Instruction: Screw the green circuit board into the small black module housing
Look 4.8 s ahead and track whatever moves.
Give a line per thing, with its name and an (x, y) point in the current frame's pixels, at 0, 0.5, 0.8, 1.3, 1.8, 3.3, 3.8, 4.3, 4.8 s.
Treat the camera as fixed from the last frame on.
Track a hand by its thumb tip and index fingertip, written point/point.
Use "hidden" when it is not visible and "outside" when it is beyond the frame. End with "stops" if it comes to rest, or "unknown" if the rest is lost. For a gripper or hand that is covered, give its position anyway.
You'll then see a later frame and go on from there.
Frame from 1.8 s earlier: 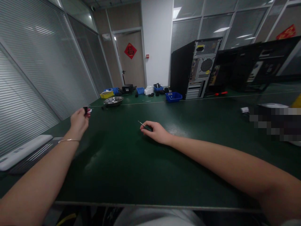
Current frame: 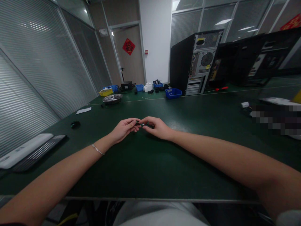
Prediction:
small black-handled screwdriver: (148, 126) (148, 126) (149, 124) (148, 125) (148, 125) (147, 127) (149, 122) (149, 121) (146, 131)
small black module housing: (138, 124) (138, 124) (134, 118) (136, 122) (136, 121) (138, 124) (139, 123) (140, 122) (135, 120)
small green circuit board: hidden hidden hidden hidden hidden hidden hidden (143, 138) (143, 130)
left hand: (137, 122)/(141, 121) (138, 123)/(141, 121) (135, 120)/(133, 117) (137, 125)/(135, 117) (136, 122)/(140, 118) (138, 122)/(141, 122) (142, 129)/(146, 128) (138, 123)/(142, 121) (134, 122)/(137, 118)
right hand: (145, 128)/(139, 124) (144, 128)/(139, 124) (145, 126)/(140, 122) (144, 128)/(138, 123) (145, 127)/(139, 121) (145, 129)/(139, 125) (146, 124)/(141, 119) (146, 125)/(142, 119) (143, 139)/(143, 135)

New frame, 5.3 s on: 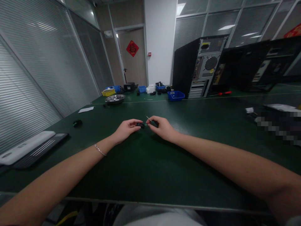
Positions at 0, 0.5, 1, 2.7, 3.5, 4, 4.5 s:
small black-handled screwdriver: (152, 122) (150, 125) (151, 125) (149, 127) (150, 124) (151, 127) (150, 127)
small black module housing: (140, 125) (142, 127) (141, 127) (69, 117) (136, 123) (138, 123) (140, 125)
left hand: (141, 129)/(143, 122) (144, 131)/(146, 127) (143, 131)/(145, 127) (69, 115)/(68, 114) (137, 123)/(139, 121) (139, 126)/(140, 121) (139, 126)/(140, 123)
right hand: (149, 126)/(146, 125) (147, 128)/(145, 127) (147, 128)/(145, 127) (144, 131)/(142, 130) (146, 125)/(143, 120) (146, 129)/(141, 124) (148, 130)/(141, 124)

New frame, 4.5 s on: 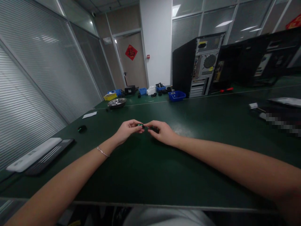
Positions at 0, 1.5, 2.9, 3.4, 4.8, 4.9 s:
left hand: (142, 128)/(143, 125) (141, 128)/(142, 125) (141, 127)/(142, 118) (142, 125)/(146, 122) stops

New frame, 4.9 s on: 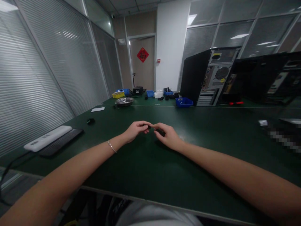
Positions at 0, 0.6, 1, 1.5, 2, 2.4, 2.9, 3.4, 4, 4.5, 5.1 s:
left hand: (149, 128)/(152, 126) (149, 135)/(152, 135) (149, 131)/(150, 127) (149, 130)/(149, 124) (152, 136)/(151, 129) (152, 135)/(149, 129) (153, 135)/(151, 129) (152, 131)/(150, 126) (152, 132)/(150, 127) (152, 134)/(155, 126) (152, 133)/(152, 126)
right hand: (156, 133)/(151, 127) (157, 132)/(153, 130) (154, 138)/(152, 136) (156, 134)/(155, 135) (154, 129)/(155, 130) (153, 129)/(153, 130) (153, 130)/(153, 130) (154, 131)/(154, 130) (155, 130)/(154, 129) stops

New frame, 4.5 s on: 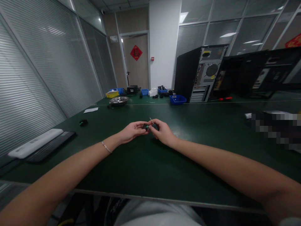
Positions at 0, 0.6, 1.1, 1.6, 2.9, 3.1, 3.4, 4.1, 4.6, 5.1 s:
small black module housing: (146, 127) (144, 126) (144, 126) (144, 126) (108, 107) (113, 109) (120, 112) (136, 118) (143, 125) (142, 125)
left hand: (146, 132)/(149, 124) (146, 131)/(147, 124) (147, 131)/(147, 123) (147, 131)/(147, 124) (110, 108)/(107, 106) unknown

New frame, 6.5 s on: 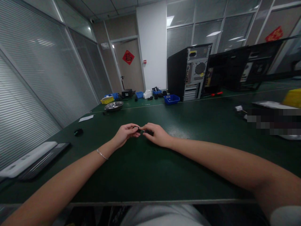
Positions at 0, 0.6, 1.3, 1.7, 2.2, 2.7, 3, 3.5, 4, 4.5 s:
small black module housing: (139, 130) (135, 125) (138, 126) (139, 128) (140, 130) (140, 130) (140, 130) (138, 136) (134, 129) (134, 129)
left hand: (138, 130)/(139, 128) (136, 127)/(136, 123) (137, 127)/(140, 124) (139, 128)/(142, 126) (139, 129)/(143, 128) (139, 129)/(143, 127) (139, 130)/(143, 128) (144, 141)/(145, 137) (139, 133)/(139, 130) (137, 132)/(137, 128)
right hand: (145, 135)/(139, 130) (145, 135)/(139, 130) (145, 132)/(141, 129) (146, 131)/(143, 130) (146, 132)/(143, 131) (145, 133)/(143, 133) (146, 133)/(143, 134) (147, 128)/(146, 130) (144, 136)/(143, 134) (145, 141)/(144, 140)

